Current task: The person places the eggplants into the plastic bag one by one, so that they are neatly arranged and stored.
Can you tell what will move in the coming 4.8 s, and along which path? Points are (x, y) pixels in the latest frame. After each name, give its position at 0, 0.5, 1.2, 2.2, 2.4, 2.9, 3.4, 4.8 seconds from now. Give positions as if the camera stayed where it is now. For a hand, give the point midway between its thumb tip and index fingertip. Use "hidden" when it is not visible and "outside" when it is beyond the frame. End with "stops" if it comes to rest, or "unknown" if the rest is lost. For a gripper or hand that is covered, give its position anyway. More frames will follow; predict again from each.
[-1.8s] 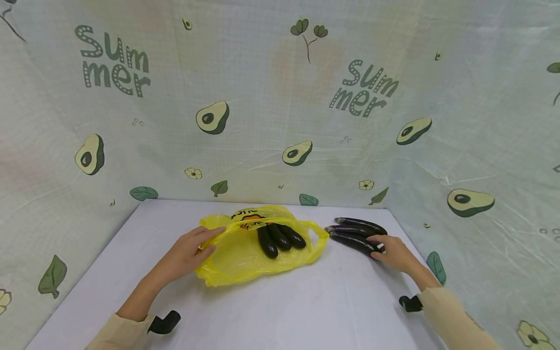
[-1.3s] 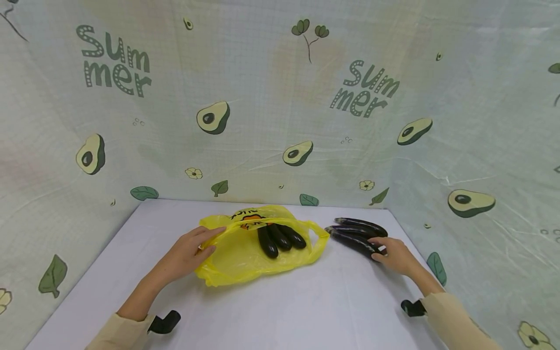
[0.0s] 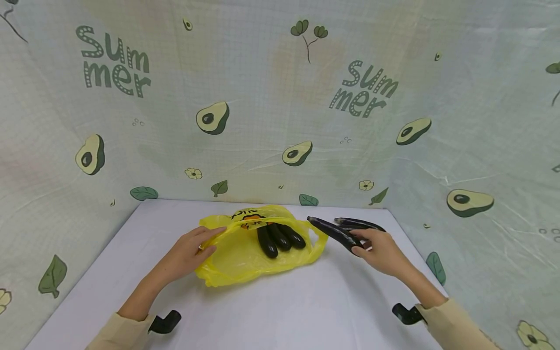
dark purple eggplant: (337, 233) (325, 235) (301, 240) (280, 242) (277, 242) (273, 241) (262, 243) (255, 247)
right hand: (355, 245) (343, 247) (316, 251) (290, 253) (287, 253) (283, 253) (274, 255) (262, 258)

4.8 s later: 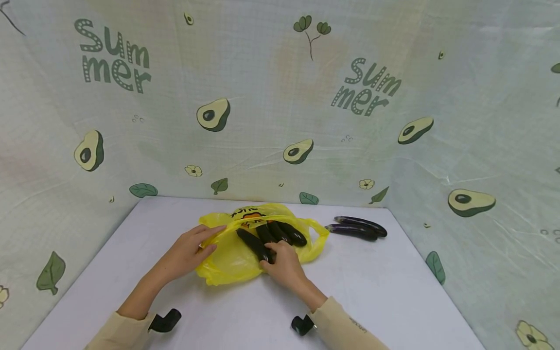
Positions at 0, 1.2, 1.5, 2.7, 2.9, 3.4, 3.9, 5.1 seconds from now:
right hand: (263, 257) (253, 250) (252, 250) (326, 233) (344, 228) (360, 228) (364, 232) (367, 242)

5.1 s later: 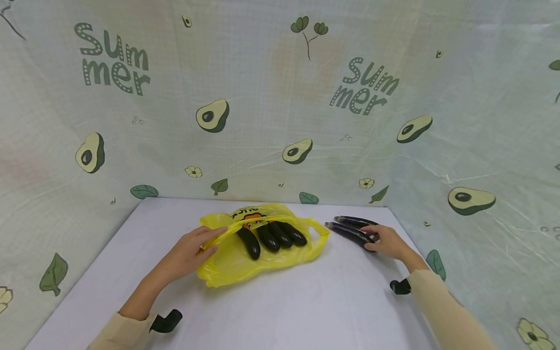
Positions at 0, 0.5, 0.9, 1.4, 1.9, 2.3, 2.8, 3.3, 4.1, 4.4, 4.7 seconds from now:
dark purple eggplant: (351, 233) (351, 236) (351, 238) (351, 234) (344, 232) (333, 235) (309, 245) (286, 248) (259, 248) (252, 246) (246, 248)
right hand: (367, 241) (366, 245) (367, 248) (367, 246) (358, 244) (347, 247) (322, 256) (298, 261) (268, 260) (259, 258) (252, 259)

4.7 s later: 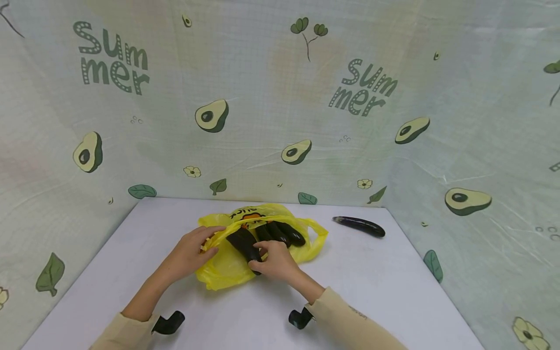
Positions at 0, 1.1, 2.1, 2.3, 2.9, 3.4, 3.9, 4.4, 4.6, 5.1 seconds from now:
right hand: (251, 259) (248, 260) (241, 256) (241, 256) (240, 254) (239, 253) (239, 254) (271, 248) (293, 243) (340, 230)

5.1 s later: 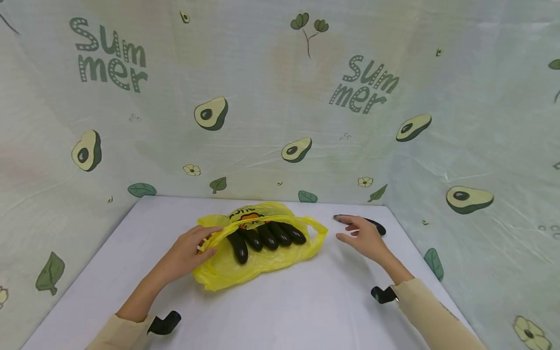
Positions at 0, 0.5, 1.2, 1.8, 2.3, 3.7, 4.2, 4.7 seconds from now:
dark purple eggplant: (363, 222) (360, 223) (360, 223) (360, 223) (359, 224) (342, 220) (328, 225) (310, 236)
right hand: (341, 229) (366, 225) (373, 228) (374, 230) (373, 232) (355, 232) (342, 239) (325, 249)

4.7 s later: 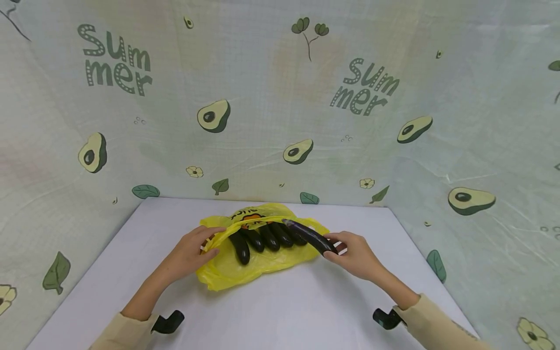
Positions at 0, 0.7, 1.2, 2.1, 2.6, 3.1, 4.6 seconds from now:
dark purple eggplant: (312, 236) (279, 250) (256, 251) (238, 254) (234, 257) (234, 258) (228, 253)
right hand: (326, 250) (293, 263) (268, 266) (244, 266) (240, 266) (241, 271) (227, 262)

